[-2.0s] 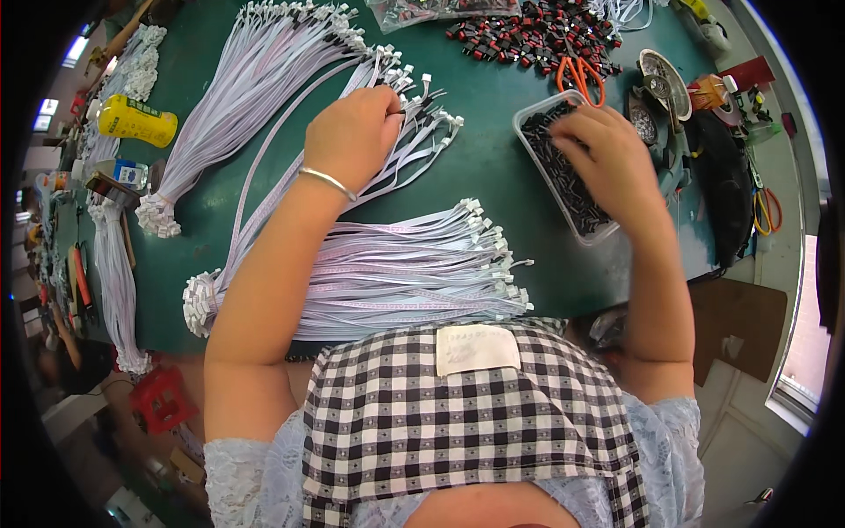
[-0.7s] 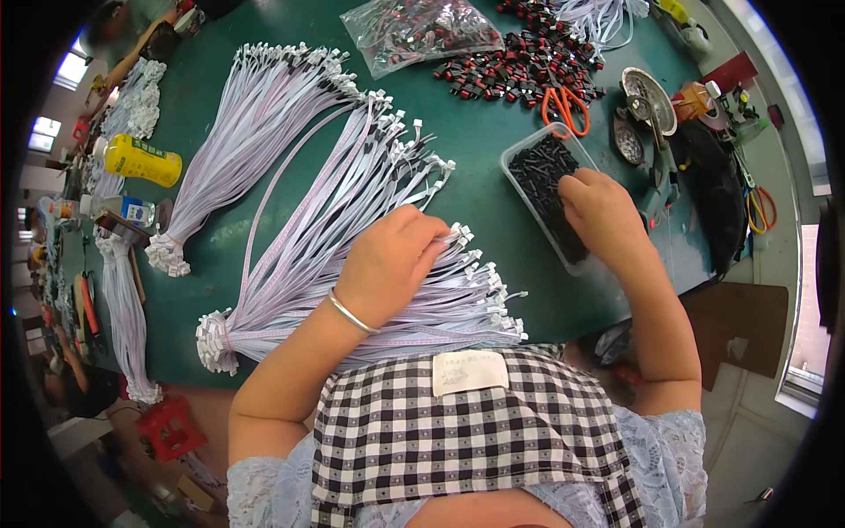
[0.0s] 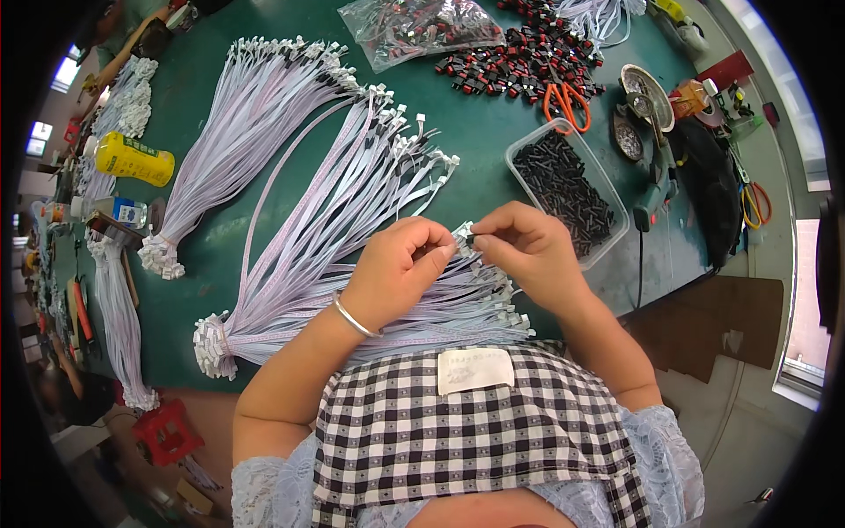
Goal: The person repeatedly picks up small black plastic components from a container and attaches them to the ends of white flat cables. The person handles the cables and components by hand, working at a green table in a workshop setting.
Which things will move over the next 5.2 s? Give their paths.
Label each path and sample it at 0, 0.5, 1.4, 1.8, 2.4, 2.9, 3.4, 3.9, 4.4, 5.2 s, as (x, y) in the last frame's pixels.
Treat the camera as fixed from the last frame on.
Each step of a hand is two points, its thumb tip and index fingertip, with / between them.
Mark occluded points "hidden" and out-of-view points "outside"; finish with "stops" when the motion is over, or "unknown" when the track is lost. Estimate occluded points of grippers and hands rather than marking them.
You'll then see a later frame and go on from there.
white flat cable with connector: (458, 238) (456, 236) (454, 235) (455, 236) (455, 235) (451, 236) (443, 245) (440, 249) (438, 244) (407, 189)
small black plastic sleeve: (471, 239) (468, 237) (464, 239) (462, 241) (460, 240) (457, 241) (457, 241) (447, 253) hidden hidden
left hand: (446, 250)/(446, 247) (445, 251)/(444, 247) (444, 243)/(444, 241) (444, 245)/(444, 244) (447, 251)/(445, 242) (441, 246)/(440, 244) (429, 266)/(437, 242) (434, 269)/(439, 227) (429, 264)/(432, 223) (406, 207)/(404, 199)
right hand: (478, 245)/(477, 233) (473, 248)/(475, 231) (470, 245)/(471, 234) (469, 246)/(469, 236) (471, 243)/(470, 232) (466, 246)/(467, 236) (466, 247)/(465, 240) (454, 258)/(444, 240) (456, 251)/(456, 241) (539, 176)/(541, 157)

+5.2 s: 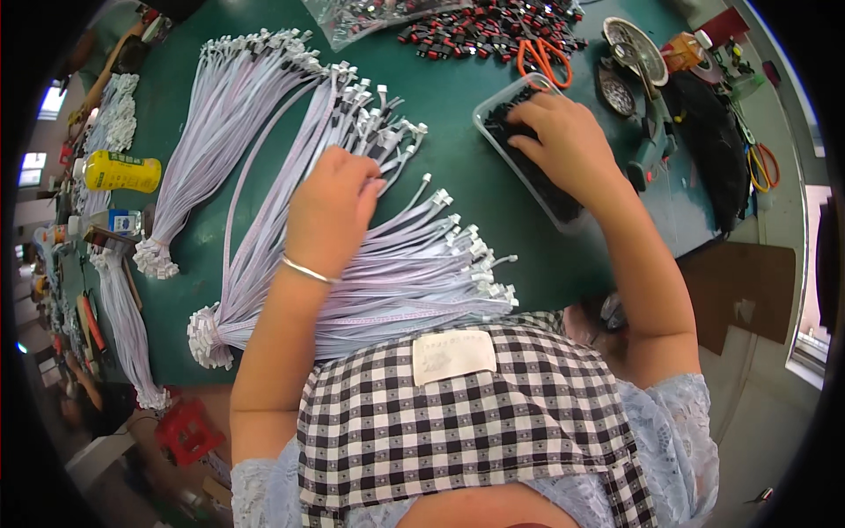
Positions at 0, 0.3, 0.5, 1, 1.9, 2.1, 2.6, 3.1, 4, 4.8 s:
white flat cable with connector: hidden hidden hidden (419, 187) (423, 209) (409, 210) (401, 210) (401, 207) hidden (415, 204)
small black plastic sleeve: hidden hidden hidden hidden (452, 206) (440, 205) (427, 205) (423, 206) (420, 212) hidden
left hand: (375, 183)/(371, 175) (406, 211)/(406, 194) (400, 199)/(404, 175) (405, 199)/(403, 189) (418, 224)/(423, 216) (414, 225)/(413, 216) (408, 220)/(404, 212) (407, 219)/(405, 214) unknown
right hand: (518, 137)/(517, 117) (534, 151)/(540, 143) (531, 148)/(542, 140) (562, 141)/(564, 137) (469, 205)/(455, 202) (450, 207)/(439, 202) (435, 206)/(431, 194) (434, 207)/(430, 197) (431, 213)/(426, 200) (422, 218)/(418, 172)

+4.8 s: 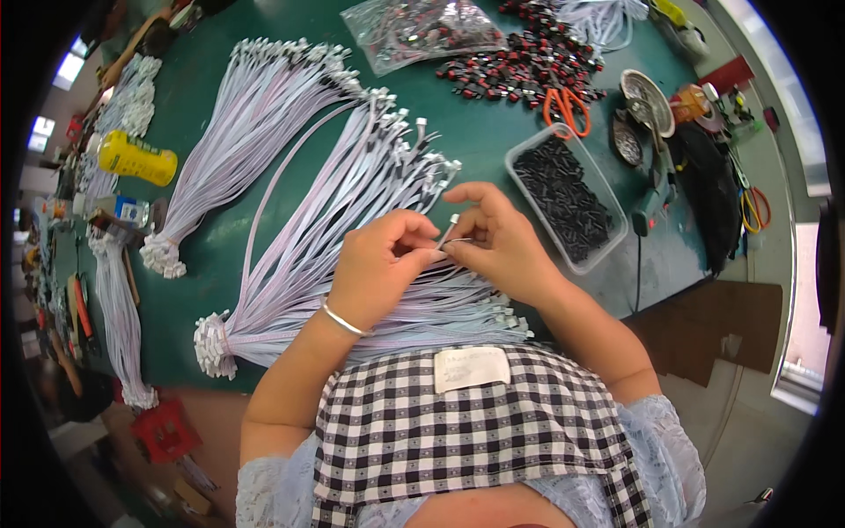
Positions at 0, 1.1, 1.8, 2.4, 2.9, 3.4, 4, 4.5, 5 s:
left hand: (435, 252)/(432, 231) (431, 246)/(442, 232) (447, 240)/(447, 233) (454, 245)/(449, 239) (455, 247)/(448, 242) (454, 250)/(450, 246) (450, 245)/(447, 244) (453, 252)/(450, 246) (442, 262)/(443, 236)
right hand: (450, 248)/(451, 204) (571, 204)/(567, 196) (573, 209)/(567, 197) (475, 233)/(473, 227) (478, 230)/(476, 226) (476, 235)/(469, 228) (472, 236)/(467, 229) (475, 243)/(467, 233) (481, 245)/(471, 237)

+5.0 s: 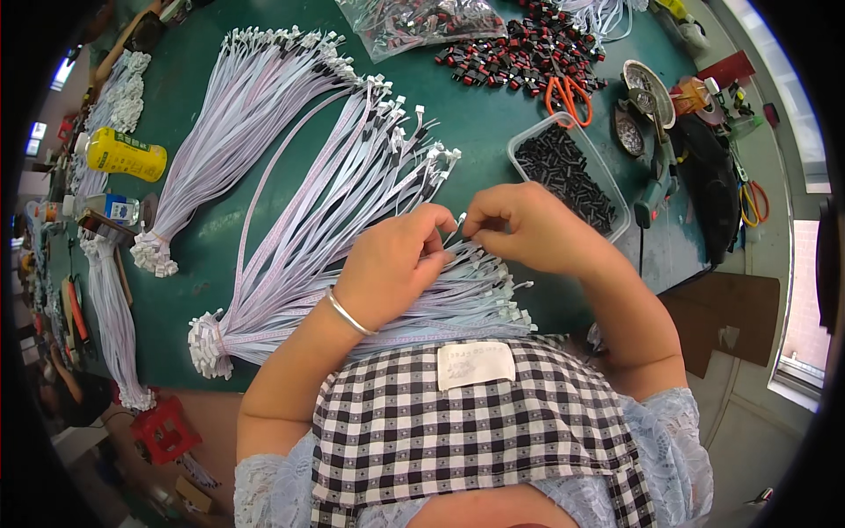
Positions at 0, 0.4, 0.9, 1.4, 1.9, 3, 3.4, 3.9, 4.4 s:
white flat cable with connector: (453, 232) (435, 196) hidden hidden hidden hidden hidden hidden hidden
white flat cable with connector: hidden hidden hidden (461, 235) (460, 241) (457, 243) (445, 246) (405, 196) hidden
left hand: (444, 256)/(445, 229) (424, 209)/(422, 202) (445, 249)/(443, 239) (451, 246)/(451, 237) (449, 248)/(449, 243) (450, 248)/(451, 244) (435, 266)/(440, 237) (402, 199)/(397, 194) (446, 241)/(435, 233)
right hand: (484, 238)/(474, 230) (469, 208)/(459, 192) (567, 208)/(568, 196) (565, 198)/(567, 189) (478, 238)/(475, 225) (474, 238)/(471, 229) (469, 246)/(461, 229) (519, 186)/(519, 163) (567, 223)/(566, 208)

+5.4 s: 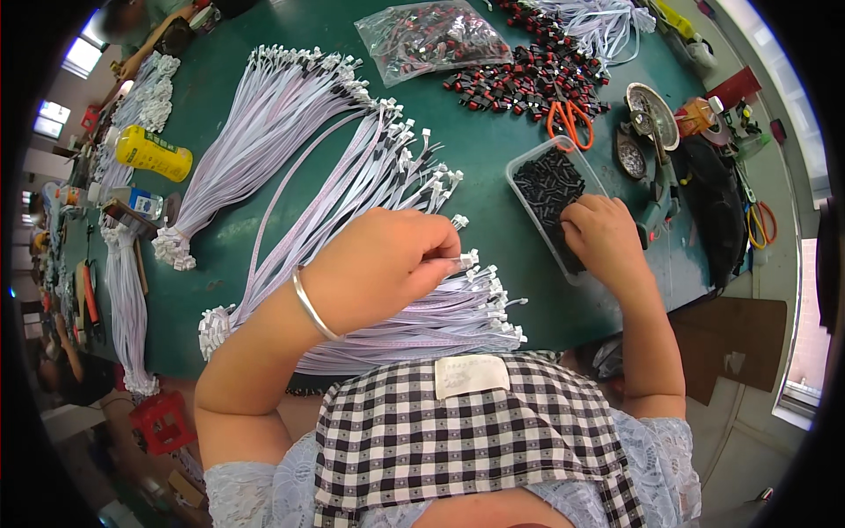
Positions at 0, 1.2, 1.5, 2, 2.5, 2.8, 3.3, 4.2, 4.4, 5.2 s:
white flat cable with connector: (463, 260) (448, 265) (454, 269) (434, 250) (434, 247) (434, 246) (435, 248) (436, 247) (438, 249) (450, 260)
right hand: (569, 232)/(569, 218) (468, 269)/(461, 268) (464, 278)/(467, 272) (548, 204)/(544, 203) (566, 209)/(571, 201) (544, 218)/(553, 217) (466, 253)/(464, 244) (464, 252)/(465, 242) (463, 258)/(460, 248) (464, 265)/(461, 246)

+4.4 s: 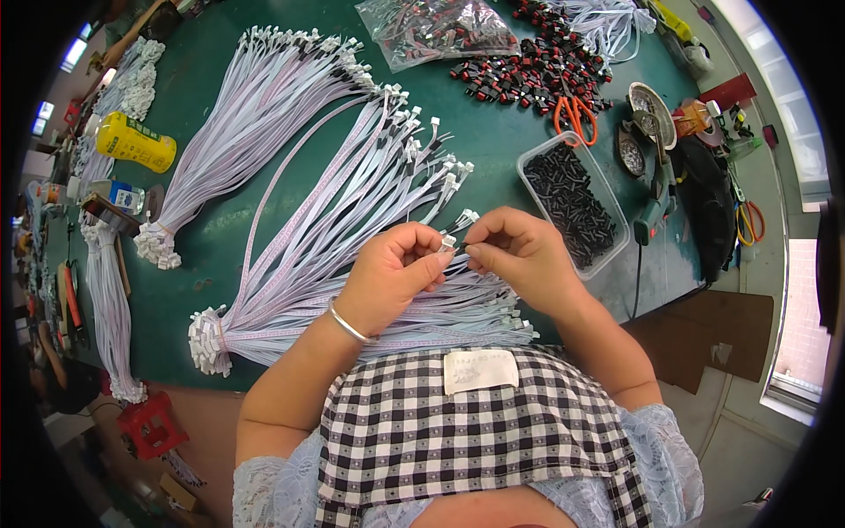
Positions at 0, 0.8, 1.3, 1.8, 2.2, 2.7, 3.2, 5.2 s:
white flat cable with connector: (448, 243) (459, 254) (467, 248) (420, 153) hidden hidden hidden hidden
small black plastic sleeve: hidden hidden hidden hidden hidden (543, 237) (484, 240) (480, 253)
left hand: (446, 257)/(446, 250) (444, 273)/(449, 240) (452, 257)/(445, 238) (419, 172)/(411, 157) (447, 262)/(444, 253) (453, 246)/(456, 231) (467, 258)/(467, 259) (465, 255)/(466, 254)
right hand: (473, 252)/(470, 241) (474, 259)/(470, 239) (470, 261)/(465, 216) (573, 190)/(571, 180) (567, 188)/(581, 185) (553, 243)/(550, 229) (498, 244)/(492, 234) (491, 254)/(487, 244)

